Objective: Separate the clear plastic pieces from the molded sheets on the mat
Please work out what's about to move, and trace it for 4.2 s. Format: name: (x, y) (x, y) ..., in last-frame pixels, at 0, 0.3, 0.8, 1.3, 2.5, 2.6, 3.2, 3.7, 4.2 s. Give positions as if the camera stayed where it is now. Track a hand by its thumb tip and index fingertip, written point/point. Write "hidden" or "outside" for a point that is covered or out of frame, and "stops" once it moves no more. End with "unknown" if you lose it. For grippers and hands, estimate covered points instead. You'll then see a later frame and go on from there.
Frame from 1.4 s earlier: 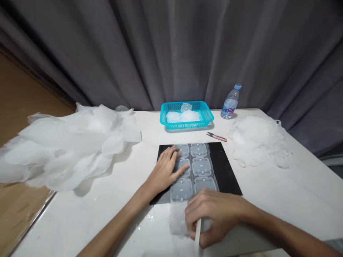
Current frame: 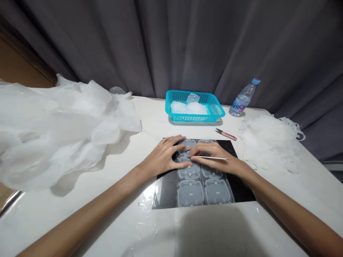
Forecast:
white craft knife: (209, 158) (208, 159) (213, 159) (213, 157) (209, 162) (209, 162) (214, 160) (213, 168) (224, 139)
left hand: (192, 166)/(189, 149) (192, 165)/(189, 149) (191, 165)/(189, 148) (192, 165)/(189, 148) (192, 165)/(189, 148) (193, 165)/(189, 147) (192, 164)/(189, 148) (191, 158)/(179, 146) (187, 154)/(179, 163)
right hand: (194, 159)/(192, 160) (194, 159)/(192, 161) (198, 158)/(195, 161) (198, 158)/(196, 160) (195, 161)/(189, 159) (195, 162)/(190, 160) (199, 159)/(195, 159) (193, 158)/(188, 155) (207, 129)/(205, 135)

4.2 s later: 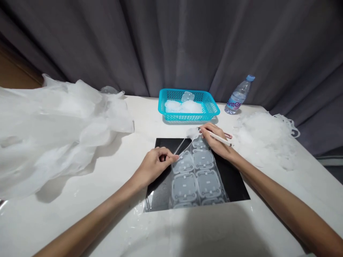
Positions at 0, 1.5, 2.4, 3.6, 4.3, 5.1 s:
clear molded plastic sheet: (195, 175) (195, 174) (194, 177) (185, 162) (184, 159) (187, 167)
white craft knife: (218, 138) (206, 144) (197, 151) (176, 133) (210, 146) (208, 165)
left hand: (180, 155)/(172, 164) (181, 150)/(182, 148) (179, 152)/(177, 142) (183, 209)/(175, 223) (170, 167)/(157, 164) (188, 177)/(188, 153)
right hand: (201, 129)/(199, 135) (195, 146)/(197, 141) (189, 149)/(184, 151) (177, 133)/(172, 137) (207, 143)/(210, 143) (202, 165)/(205, 153)

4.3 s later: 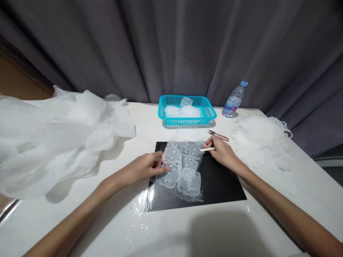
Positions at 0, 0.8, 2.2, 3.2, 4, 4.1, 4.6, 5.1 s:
clear molded plastic sheet: (183, 161) (186, 170) (188, 175) (191, 180) stops
white craft knife: (208, 149) (206, 167) (223, 188) (222, 160) (222, 163) (223, 162) (222, 160) (232, 158)
left hand: (170, 169)/(158, 167) (187, 178)/(187, 156) (204, 188)/(206, 160) (200, 167)/(199, 151) stops
right hand: (206, 146)/(208, 146) (200, 167)/(203, 156) (209, 184)/(226, 187) (204, 159)/(202, 161) (205, 159)/(203, 161) (208, 158)/(206, 161) (207, 158)/(204, 160) (213, 156)/(211, 157)

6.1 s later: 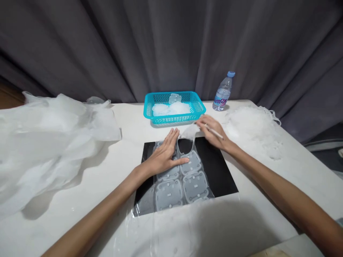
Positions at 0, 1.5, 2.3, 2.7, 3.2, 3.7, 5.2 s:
white craft knife: (213, 131) (197, 129) (198, 107) (188, 106) (185, 158) (186, 161) (193, 162)
clear plastic piece: (189, 133) (190, 131) (179, 119) hidden hidden hidden hidden
left hand: (189, 161)/(181, 131) (191, 157)/(187, 161) (172, 159)/(170, 149) (168, 165)/(169, 154) (170, 169)/(169, 152) (171, 170)/(169, 151) (169, 162)/(159, 170)
right hand: (199, 124)/(195, 128) (192, 132)/(192, 136) (183, 115)/(186, 119) (185, 100)/(183, 106) (169, 161)/(169, 161) (171, 163)/(171, 164) (171, 153)/(168, 154)

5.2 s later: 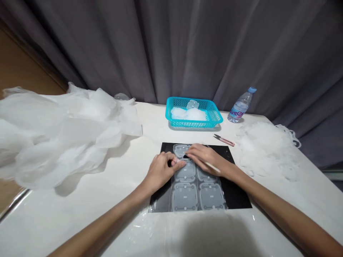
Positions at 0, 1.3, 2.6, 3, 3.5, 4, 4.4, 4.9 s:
white craft knife: (209, 165) (192, 148) (196, 140) (192, 141) (198, 142) (195, 140) (200, 155) (211, 148)
clear plastic piece: (181, 151) (181, 161) (183, 156) (186, 160) (183, 156) (186, 158) (180, 164) (182, 159)
left hand: (185, 161)/(174, 168) (182, 147)/(179, 153) (183, 153)/(180, 152) (186, 161)/(183, 167) (184, 152)/(179, 153) (189, 160)/(185, 166) (187, 155)/(178, 149) (186, 154)/(185, 155)
right hand: (189, 153)/(184, 154) (180, 148)/(186, 154) (184, 147)/(186, 150) (190, 141)/(189, 145) (189, 142)/(191, 148) (198, 137)/(195, 140) (187, 154)/(186, 154) (193, 148)/(189, 146)

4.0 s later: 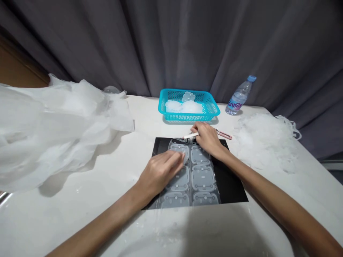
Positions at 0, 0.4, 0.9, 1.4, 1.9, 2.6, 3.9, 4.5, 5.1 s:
white craft knife: (191, 135) (195, 151) (206, 144) (207, 154) (208, 157) (199, 151) stops
pink thread snips: (222, 133) (222, 133) (222, 133) (222, 133) (222, 133) (222, 133) (210, 168) stops
clear plastic piece: (181, 154) (174, 161) (175, 155) (171, 155) (171, 156) (177, 157) (189, 174) stops
left hand: (182, 158)/(179, 164) (180, 152)/(171, 146) (179, 151)/(178, 152) (178, 156)/(181, 153) (179, 160)/(180, 157) (184, 161)/(185, 159) (194, 175)/(199, 173) (194, 178)/(199, 173) (192, 178)/(198, 174)
right hand: (194, 132)/(190, 135) (180, 151)/(179, 151) (186, 145)/(183, 143) (184, 152)/(184, 151) (183, 157)/(184, 155) (219, 133)/(219, 135) (208, 170)/(198, 168) stops

